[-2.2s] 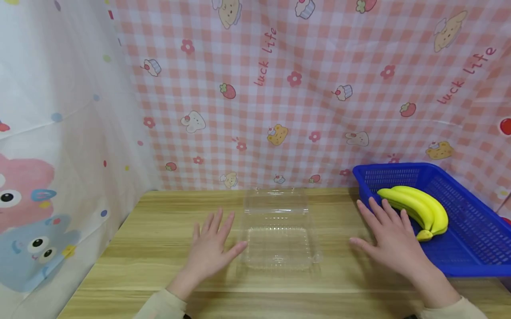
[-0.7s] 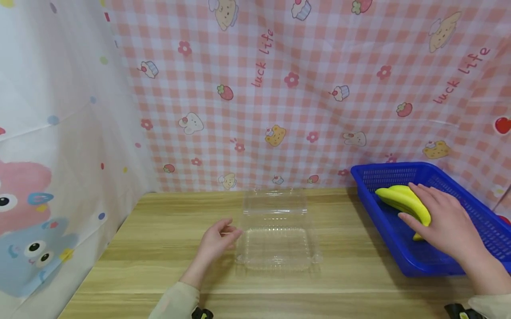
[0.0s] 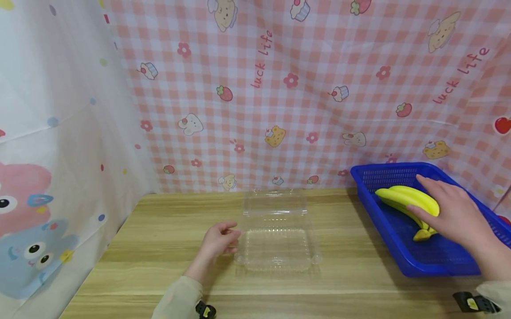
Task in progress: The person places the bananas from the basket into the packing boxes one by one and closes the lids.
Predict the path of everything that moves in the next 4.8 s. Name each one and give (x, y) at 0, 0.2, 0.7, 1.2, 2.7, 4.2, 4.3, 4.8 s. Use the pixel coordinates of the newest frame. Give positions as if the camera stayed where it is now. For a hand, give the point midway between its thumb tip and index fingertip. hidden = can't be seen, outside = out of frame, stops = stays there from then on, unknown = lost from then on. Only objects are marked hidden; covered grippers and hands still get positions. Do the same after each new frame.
right hand: (402, 189) (404, 186) (405, 182) (407, 177) (395, 180) (391, 197) stops

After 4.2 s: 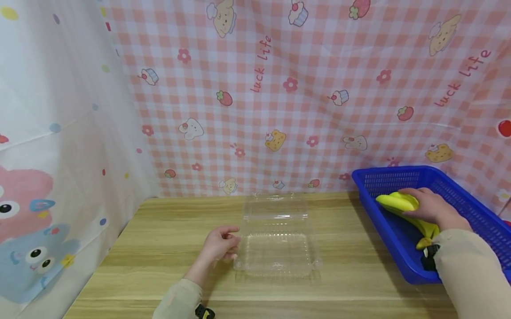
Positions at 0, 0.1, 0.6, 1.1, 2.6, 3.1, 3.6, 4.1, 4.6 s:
yellow banana bunch: (412, 211) (412, 211) (414, 212) (415, 205) (387, 183) (362, 190) (329, 200) (305, 210) (290, 216)
right hand: (393, 201) (393, 202) (395, 201) (398, 193) (372, 173) (350, 181) (320, 193) (297, 204) (283, 211)

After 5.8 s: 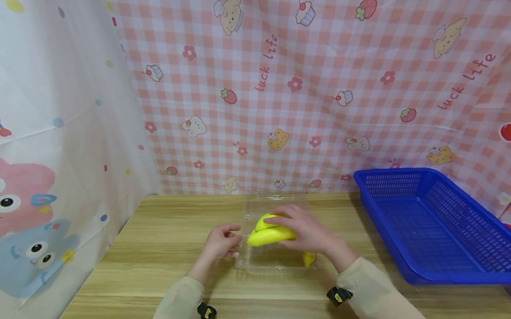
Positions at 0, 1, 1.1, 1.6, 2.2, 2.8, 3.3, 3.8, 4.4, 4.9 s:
right hand: (271, 229) (266, 239) (266, 239) (266, 238) (268, 236) (278, 231) (288, 224) (300, 219) (312, 214) (316, 210)

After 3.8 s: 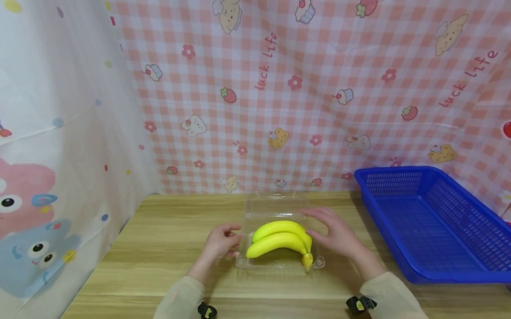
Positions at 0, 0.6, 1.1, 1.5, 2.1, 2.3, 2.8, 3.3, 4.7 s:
clear plastic clamshell box: (279, 237) (279, 237) (279, 237) (279, 237) (279, 237) (279, 237) (279, 237) (279, 235) (280, 226)
left hand: (242, 228) (242, 229) (239, 223) (238, 214) (239, 206) (240, 204) (241, 203) (242, 202) (242, 194)
right hand: (300, 218) (312, 213) (316, 209) (317, 204) (315, 201) (313, 200) (310, 199) (307, 199) (310, 191)

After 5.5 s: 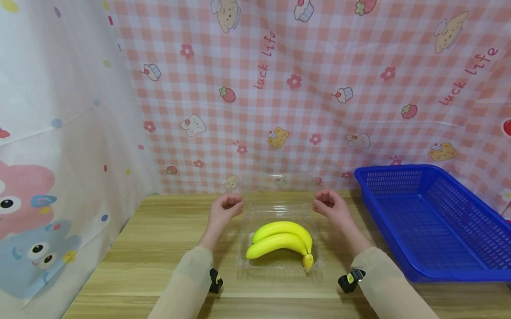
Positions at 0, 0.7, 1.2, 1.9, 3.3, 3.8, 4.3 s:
clear plastic clamshell box: (279, 228) (279, 232) (279, 237) (280, 239) stops
left hand: (241, 200) (240, 207) (239, 214) (239, 223) (239, 230) (239, 232) (239, 235)
right hand: (312, 198) (313, 207) (314, 212) (315, 223) (315, 229) (316, 230) (317, 234)

